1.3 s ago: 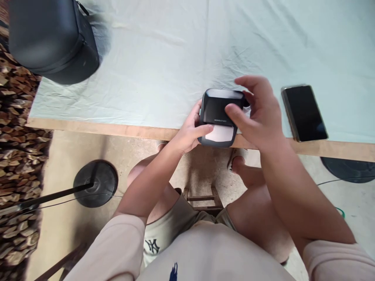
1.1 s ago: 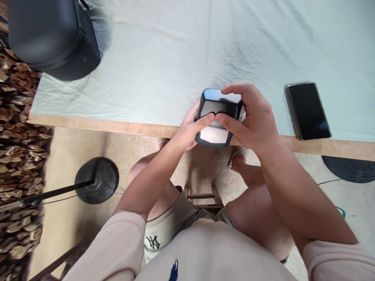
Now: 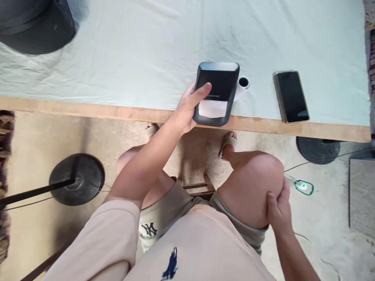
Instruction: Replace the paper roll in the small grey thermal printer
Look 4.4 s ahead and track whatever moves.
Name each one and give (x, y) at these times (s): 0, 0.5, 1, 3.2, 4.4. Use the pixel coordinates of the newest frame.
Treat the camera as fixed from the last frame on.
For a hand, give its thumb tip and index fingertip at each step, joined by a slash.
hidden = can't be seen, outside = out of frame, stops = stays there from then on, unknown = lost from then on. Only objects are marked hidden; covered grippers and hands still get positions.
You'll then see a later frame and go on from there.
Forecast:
white paper roll with narrow core: (213, 108) (209, 107) (212, 113) (269, 69) hidden
white paper roll with wide black core: (242, 87) (242, 87) (242, 87) (242, 87) (277, 64)
left hand: (203, 65)/(216, 74) (199, 70)/(216, 72) (194, 81)/(205, 87) (190, 81)/(202, 78) (199, 79)/(209, 85)
right hand: (266, 188)/(278, 173) (264, 195)/(269, 185) (226, 118)/(235, 97) (251, 83)/(259, 64) (265, 75)/(266, 47)

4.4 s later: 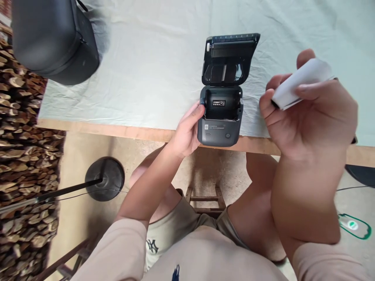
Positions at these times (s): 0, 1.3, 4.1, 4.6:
small grey thermal printer: (221, 111) (221, 111) (231, 115) (221, 100)
white paper roll with wide black core: (302, 84) (217, 108) (236, 142) (224, 115)
left hand: (204, 99)/(216, 104) (206, 99)/(217, 100) (207, 83)/(213, 100) (195, 75)/(219, 79)
right hand: (286, 93)/(288, 59) (223, 111)/(218, 123) (235, 113)/(236, 85) (220, 87)/(230, 58)

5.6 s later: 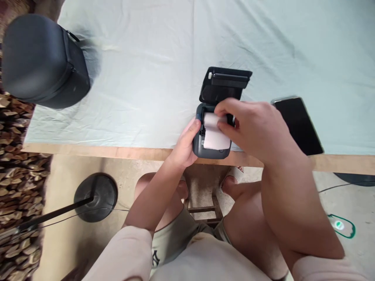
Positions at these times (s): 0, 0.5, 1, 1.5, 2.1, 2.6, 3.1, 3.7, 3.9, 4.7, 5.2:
white paper roll with narrow core: (255, 114) (255, 114) (255, 114) (251, 113) (235, 112) (214, 123) (218, 132) (209, 142) (210, 141) (216, 125) (223, 130)
white paper roll with wide black core: (216, 126) (227, 119) (287, 86) (272, 97) stops
left hand: (201, 112)/(212, 116) (201, 111)/(211, 117) (194, 106)/(210, 109) (196, 106)/(210, 107) (198, 108)/(211, 112) (198, 108)/(208, 117) (220, 135)/(211, 117) (205, 113)/(210, 116) (187, 103)/(209, 109) (199, 108)/(213, 116) (208, 115)/(214, 120)
right hand: (225, 121)/(216, 119) (241, 122)/(234, 101) (269, 96)/(274, 76) (244, 116)/(248, 102) (238, 114)/(222, 103) (218, 118)/(207, 128) (239, 106)/(242, 65) (207, 119)/(207, 96) (216, 116)/(213, 91) (231, 106)/(235, 106) (229, 130)/(219, 112)

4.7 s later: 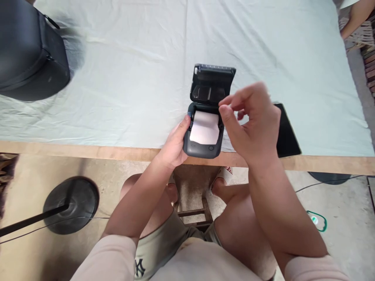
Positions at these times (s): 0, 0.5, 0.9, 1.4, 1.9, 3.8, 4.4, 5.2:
small grey thermal printer: (205, 125) (209, 127) (195, 118) (196, 119) (198, 120) (207, 127) (199, 130) (205, 126)
white paper roll with narrow core: (206, 124) (212, 130) (238, 105) (226, 115) stops
white paper roll with wide black core: (257, 99) (257, 99) (257, 99) (257, 99) (251, 98) (207, 132) (197, 145) (205, 128)
left hand: (189, 108)/(204, 117) (197, 115)/(204, 120) (174, 106)/(193, 111) (176, 106)/(194, 112) (178, 106)/(195, 112) (213, 142)/(201, 120) (192, 116)/(196, 117) (185, 107)/(201, 114)
right hand: (221, 106)/(224, 107) (219, 131)/(209, 113) (226, 107)/(228, 100) (243, 108)/(251, 88) (248, 109)/(249, 91) unknown

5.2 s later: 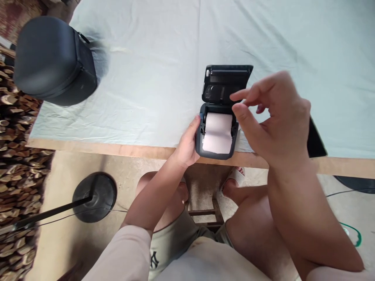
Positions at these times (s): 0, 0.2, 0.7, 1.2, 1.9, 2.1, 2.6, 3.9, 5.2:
small grey thermal printer: (218, 125) (221, 127) (217, 123) (215, 121) (208, 119) (210, 119) (218, 125) (222, 128) (220, 125)
white paper roll with narrow core: (241, 113) (241, 113) (241, 113) (241, 113) (261, 99) (302, 71) (226, 114) (222, 143) (221, 126)
white paper roll with wide black core: (219, 127) (222, 131) (324, 72) (263, 102) (265, 104) stops
left hand: (199, 107)/(215, 113) (206, 111)/(217, 116) (197, 105)/(213, 114) (195, 104)/(212, 112) (185, 107)/(207, 113) (188, 108)/(206, 112) (213, 118)/(208, 114) (219, 133)/(211, 112) (207, 108)/(218, 115)
right hand: (236, 109)/(238, 109) (228, 128)/(223, 121) (296, 88)/(306, 71) (258, 111)/(262, 90) (246, 105)/(267, 77) (280, 93)/(308, 65) (227, 117)/(218, 111) (242, 109)/(242, 88) (231, 119)/(234, 120)

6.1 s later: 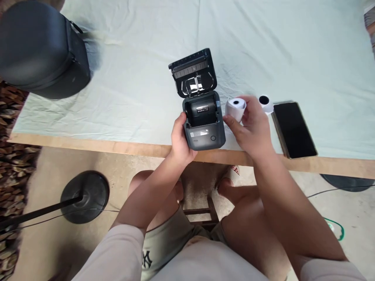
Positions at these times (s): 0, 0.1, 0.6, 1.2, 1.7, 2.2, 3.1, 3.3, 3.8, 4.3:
small grey thermal printer: (202, 116) (202, 116) (207, 118) (217, 125) (215, 121) (219, 134) (218, 126) (218, 126) (222, 127) (216, 122)
white paper roll with narrow core: (235, 108) (232, 117) (249, 123) stops
white paper roll with wide black core: (265, 104) (265, 104) (260, 103) (228, 118) (217, 130) (218, 153) (221, 133) (222, 127) (230, 128) (283, 91)
left hand: (182, 107)/(199, 112) (180, 109)/(199, 112) (187, 110)/(202, 113) (205, 110)/(207, 115) (218, 124)/(207, 113) (210, 123)/(217, 115) (195, 103)/(214, 113) (207, 106)/(219, 115) (213, 113)/(216, 117) (199, 105)/(210, 115)
right hand: (226, 116)/(227, 103) (223, 124)/(226, 110) (247, 111)/(256, 95) (226, 128)/(219, 111) (224, 137)/(218, 130) (224, 128)/(227, 102) (226, 116)/(237, 100) (244, 107)/(245, 103) (232, 129)/(227, 113) (256, 105)/(267, 92)

